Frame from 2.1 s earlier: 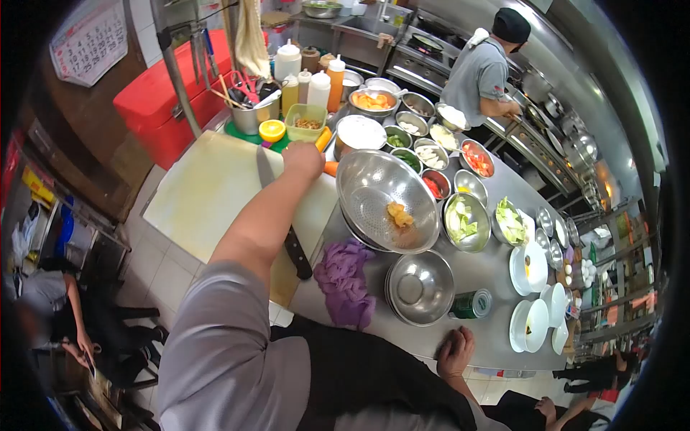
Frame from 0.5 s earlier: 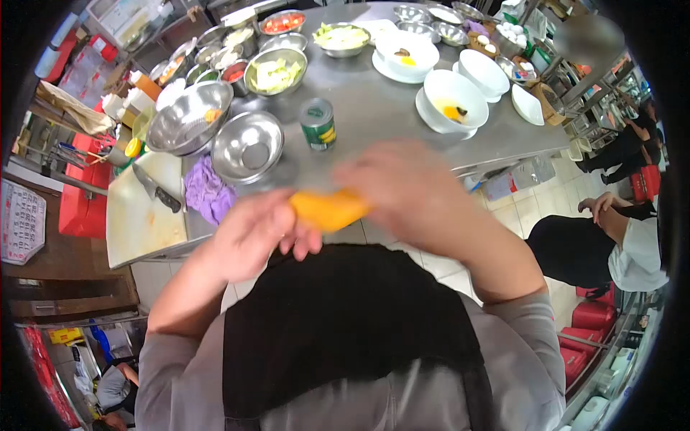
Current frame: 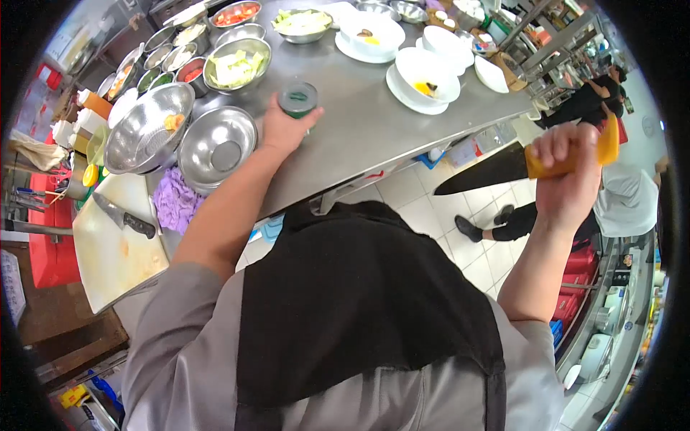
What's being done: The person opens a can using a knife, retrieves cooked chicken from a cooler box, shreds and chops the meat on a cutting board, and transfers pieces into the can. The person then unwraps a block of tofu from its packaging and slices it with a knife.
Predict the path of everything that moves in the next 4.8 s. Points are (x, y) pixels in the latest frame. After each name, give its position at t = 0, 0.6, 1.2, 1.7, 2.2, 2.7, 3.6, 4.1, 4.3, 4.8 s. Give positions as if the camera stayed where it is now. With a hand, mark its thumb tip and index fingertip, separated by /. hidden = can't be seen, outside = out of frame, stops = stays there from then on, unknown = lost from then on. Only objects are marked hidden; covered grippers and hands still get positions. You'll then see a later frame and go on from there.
yellow-handled knife: (523, 164) (451, 80) (403, 58) (403, 48) (396, 25) (290, 31) (332, 38) (327, 43) (331, 44) (323, 40)
green tin can: (298, 102) (342, 146) (348, 144) (343, 144) (341, 138) (341, 145) (342, 149) (343, 147) (326, 143) (337, 146)
left hand: (320, 111)/(280, 91) (356, 166)/(331, 127) (359, 163)/(338, 127) (356, 161)/(336, 121) (353, 157)/(331, 118) (348, 164)/(332, 129) (352, 167)/(334, 133) (354, 165)/(335, 132) (344, 161)/(320, 126) (347, 161)/(326, 126)
right hand: (595, 134)/(571, 137) (555, 32)/(528, 53) outside outside outside outside outside outside outside outside

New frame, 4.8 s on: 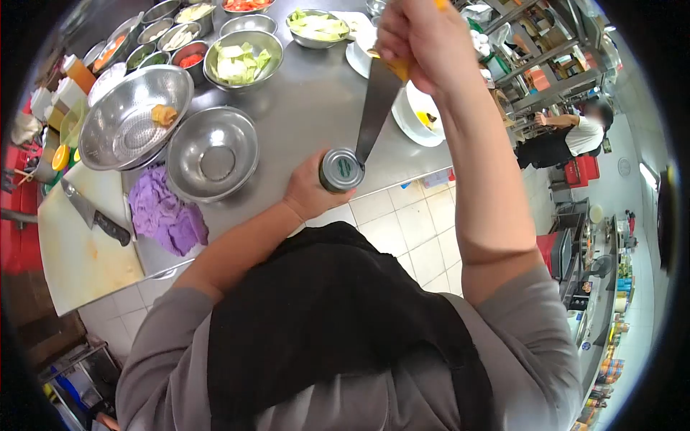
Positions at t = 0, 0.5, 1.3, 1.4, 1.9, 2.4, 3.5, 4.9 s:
yellow-handled knife: (386, 75) (411, 109) (398, 100) (404, 114) (381, 95) (355, 74) (369, 108) (335, 112)
green tin can: (341, 171) (330, 167) (320, 164) (325, 165) (325, 164) (313, 165) (318, 164) (304, 162)
left hand: (350, 189)/(333, 148) (345, 185)/(320, 149) (334, 184)/(307, 143) (338, 182)/(312, 145) (336, 183)/(317, 146) (330, 187)/(302, 147) (334, 179)/(308, 143) (322, 177)/(289, 141)
right hand: outside/(401, 11) (483, 23)/(470, 67) (467, 4)/(460, 48) (487, 23)/(474, 73) outside/(441, 51) outside (448, 11)/(440, 77) outside/(400, 53)

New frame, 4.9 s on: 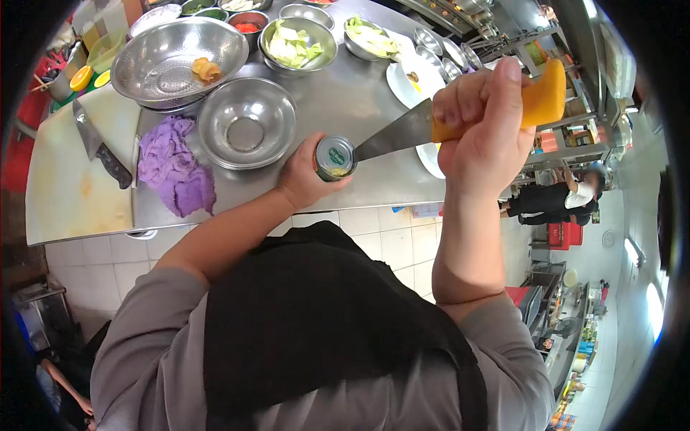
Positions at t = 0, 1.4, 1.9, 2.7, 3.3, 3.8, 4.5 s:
yellow-handled knife: (428, 122) (389, 80) (438, 112) (435, 123) (407, 76) (400, 74) (417, 95)
left hand: (346, 177)/(326, 135) (338, 197)/(329, 150) (343, 184)/(333, 147) (345, 178)/(327, 135) stops
right hand: (507, 57)/(489, 98) outside/(418, 26) (517, 51)/(501, 95) (524, 73)/(498, 114) outside/(451, 32) outside/(443, 38) (471, 28)/(468, 66)

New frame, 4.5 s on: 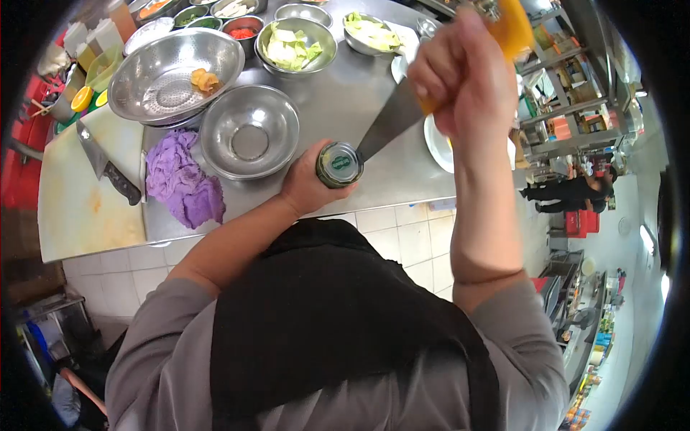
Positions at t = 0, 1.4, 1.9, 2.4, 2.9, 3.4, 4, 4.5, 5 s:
yellow-handled knife: (415, 97) (478, 203) (148, 164) (27, 146) (108, 97) (119, 79) stops
green tin can: (339, 165) (350, 149) (350, 149) (350, 149) (350, 149) (350, 149) (350, 149) (351, 149) (236, 248)
left hand: (351, 185)/(332, 143) (245, 259)/(240, 255) (176, 273)/(174, 267) (62, 236)/(66, 228) (44, 263)/(46, 257) (43, 270)/(44, 265) (54, 215)/(57, 202) (252, 215)/(260, 180) (229, 279)/(224, 223)
right hand: (467, 18)/(468, 61) (589, 212)/(556, 217) (133, 138)/(136, 143) unknown

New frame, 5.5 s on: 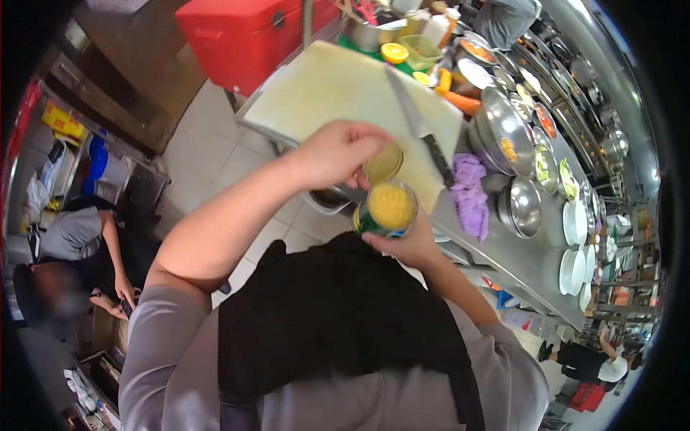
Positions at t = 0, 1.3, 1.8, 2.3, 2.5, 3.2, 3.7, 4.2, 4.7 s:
green tin can: (386, 211) (376, 64) stops
red cooler lid: (243, 13) (243, 13) (243, 13) (243, 13) (243, 13) (243, 13) (243, 13) (243, 13) outside
left hand: (380, 144)/(389, 148) (175, 127)/(171, 135) (147, 158)/(146, 164) (145, 159)/(144, 165) (143, 161)/(143, 167) (141, 162)/(142, 167) (170, 53)/(174, 56) outside outside
right hand: (367, 236)/(387, 190) (365, 91)/(390, 87) (331, 107)/(346, 103) (334, 110)/(348, 106) (339, 117)/(353, 113) (338, 113)/(352, 109) (332, 107)/(343, 103) (324, 103)/(335, 102) outside

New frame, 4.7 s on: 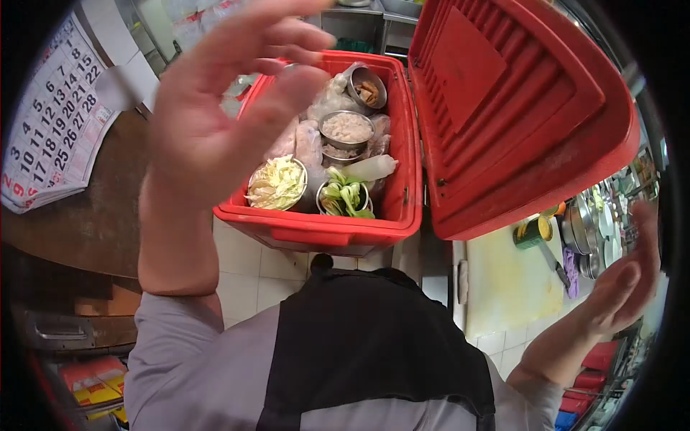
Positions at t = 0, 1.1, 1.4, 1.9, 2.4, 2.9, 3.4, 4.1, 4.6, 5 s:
red cooler lid: (512, 113) (483, 113) (492, 110) (495, 175) stops
small steel bowl: (367, 88) (366, 88) (358, 76) (367, 188) (484, 288) (494, 287) (494, 287) (510, 301) (516, 313) (516, 313)
piece of cooked chicken: (368, 93) (368, 92) (362, 81) (373, 202) (490, 309) (509, 301) (506, 295) (513, 306) (536, 297) (532, 299)
left hand: (317, 88)/(314, 15) (352, 81)/(346, 90) (335, 68)/(331, 82) (339, 160)/(340, 169) (477, 288)/(465, 293) (494, 308)/(520, 287) (504, 302)/(513, 279) (505, 322)/(516, 290) (537, 311)/(536, 283) (540, 307)/(534, 280)
right hand: (642, 259)/(648, 212) (553, 29)/(553, 22) (557, 32)/(556, 27) (621, 306)/(625, 289) (512, 404)/(511, 405) (518, 372)/(517, 372) (510, 329)/(518, 314) (526, 323)/(529, 312) (544, 308)/(543, 297) (543, 302)/(541, 291)

